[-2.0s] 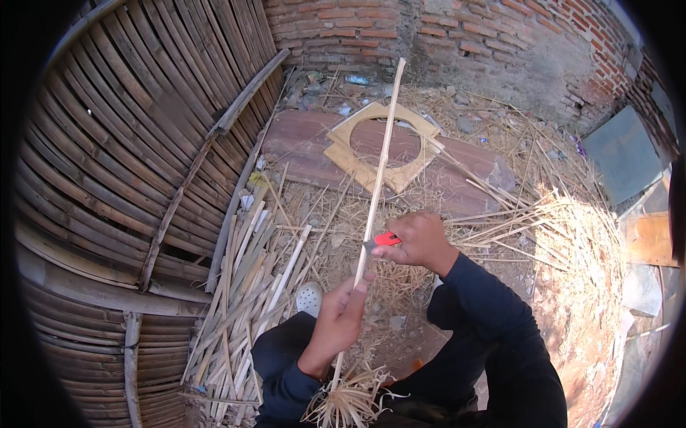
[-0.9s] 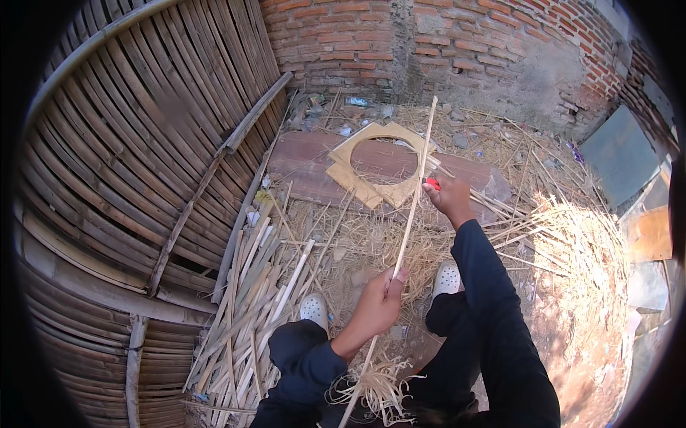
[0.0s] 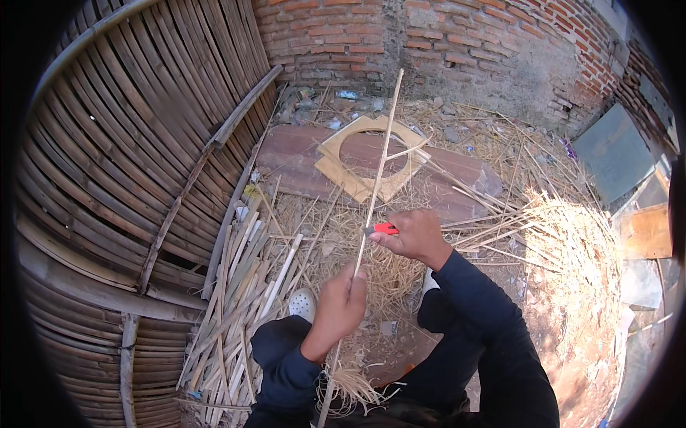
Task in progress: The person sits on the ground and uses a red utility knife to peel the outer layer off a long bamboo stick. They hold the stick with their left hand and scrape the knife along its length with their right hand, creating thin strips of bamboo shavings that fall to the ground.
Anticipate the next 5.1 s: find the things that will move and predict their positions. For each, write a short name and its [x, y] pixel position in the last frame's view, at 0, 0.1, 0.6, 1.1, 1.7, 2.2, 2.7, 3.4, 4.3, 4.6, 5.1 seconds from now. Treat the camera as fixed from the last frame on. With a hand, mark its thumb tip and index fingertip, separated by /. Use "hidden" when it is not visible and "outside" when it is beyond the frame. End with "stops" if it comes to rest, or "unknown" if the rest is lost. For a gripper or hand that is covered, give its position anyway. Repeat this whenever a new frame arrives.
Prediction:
long bamboo stick: [364, 238] [360, 236] [359, 236] [379, 239] [345, 267] [368, 244] [374, 274] [367, 266] [369, 269] [375, 275] [370, 274]
red utility knife: [386, 229] [377, 239] [373, 241] [407, 187] [484, 195] [404, 232] [400, 212] [387, 232] [388, 254] [398, 232] [415, 216]
left hand: [362, 275]/[365, 264] [358, 275]/[360, 263] [354, 287]/[358, 278] [368, 300]/[371, 291] [317, 363]/[327, 358] [359, 324]/[366, 311] [364, 335]/[372, 327] [355, 357]/[362, 343] [352, 358]/[368, 350] [359, 363]/[372, 353] [357, 331]/[378, 326]
right hand: [371, 239]/[395, 231] [363, 251]/[385, 241] [359, 254]/[385, 241] [394, 196]/[415, 193] [468, 189]/[471, 205] [394, 243]/[413, 230] [392, 218]/[410, 206] [376, 241]/[397, 231] [374, 267]/[399, 256] [386, 238]/[408, 232] [407, 199]/[407, 225]

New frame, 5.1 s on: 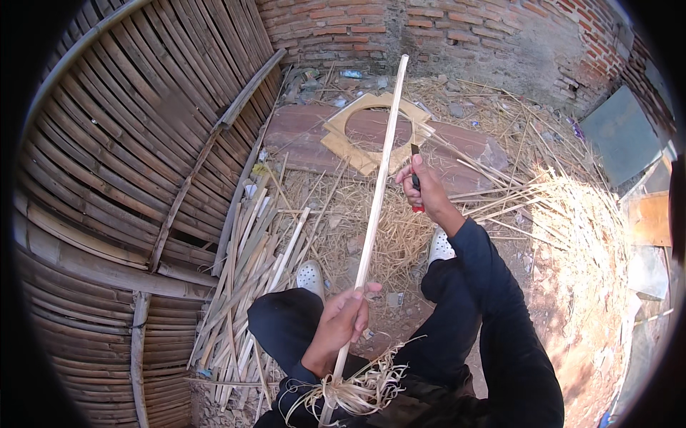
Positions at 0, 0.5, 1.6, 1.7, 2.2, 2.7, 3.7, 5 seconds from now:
long bamboo stick: [371, 233] [395, 180] [355, 205] [355, 204] [391, 216] [383, 195] [413, 230] [353, 201]
red utility knife: [416, 179] [429, 131] [369, 205] [367, 211] [434, 153] [443, 157] [463, 116] [362, 224]
left hand: [359, 290]/[379, 286] [386, 245]/[395, 248] [350, 245]/[350, 234] [350, 246]/[349, 234] [371, 273]/[369, 259] [357, 277]/[364, 266] [332, 379]/[335, 364] [355, 235]/[362, 230]
right hand: [407, 161]/[408, 188] [414, 112]/[418, 124] [355, 215]/[383, 209] [354, 220]/[382, 210] [424, 153]/[441, 155] [439, 157]/[450, 169] [459, 113]/[468, 124] [351, 236]/[370, 224]

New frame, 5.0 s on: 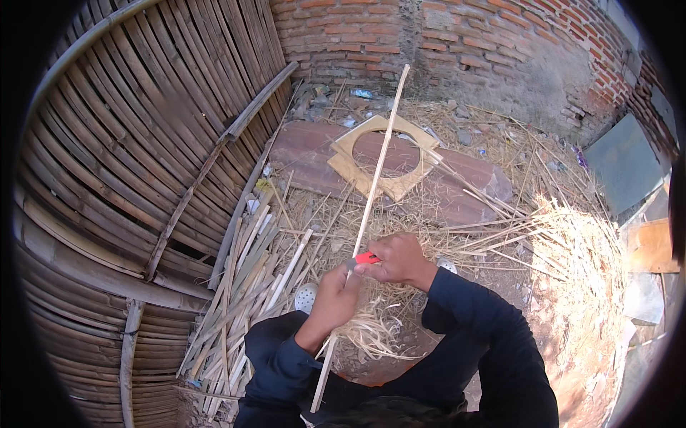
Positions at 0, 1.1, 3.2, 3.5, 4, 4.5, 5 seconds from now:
long bamboo stick: [360, 235] [376, 252] [385, 262] [374, 276] [364, 256] [386, 269] [382, 267]
red utility knife: [368, 258] [409, 190] [413, 207] [409, 197] [414, 217] [418, 201] [430, 151]
left hand: [361, 270]/[367, 264] [364, 303]/[367, 293] [351, 367]/[354, 354] [347, 378]/[353, 367] [341, 361]/[345, 352] [342, 390]/[347, 375] [336, 405]/[342, 390]
right hand: [356, 271]/[375, 257] [397, 194]/[418, 195] [403, 212]/[423, 205] [429, 186]/[443, 192] [405, 222]/[419, 219] [410, 207]/[426, 200] [426, 154]/[442, 152]

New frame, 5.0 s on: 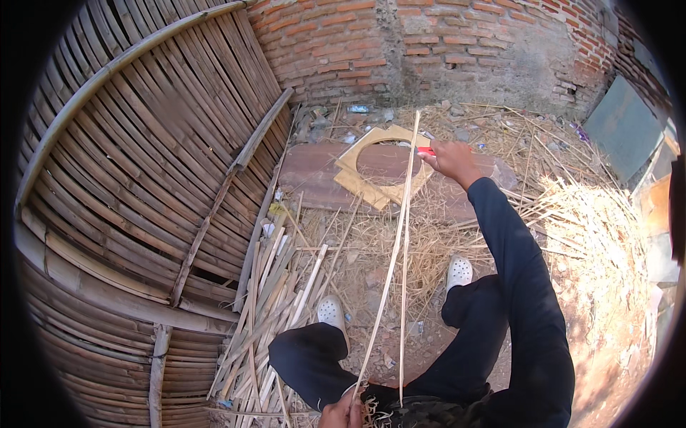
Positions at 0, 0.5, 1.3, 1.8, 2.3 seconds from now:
long bamboo stick: [392, 265] [373, 271] [359, 230] [362, 241] [355, 238]
red utility knife: [427, 152] [481, 148] [375, 230] [378, 231] [370, 254]
left hand: [358, 402]/[363, 387] [340, 408]/[345, 396] [358, 265]/[366, 260] [362, 275]/[366, 269] [354, 283]/[348, 268]
right hand: [422, 156]/[438, 151] [474, 145]/[484, 158] [367, 243]/[390, 230] [364, 244]/[386, 235] [360, 261]/[381, 248]

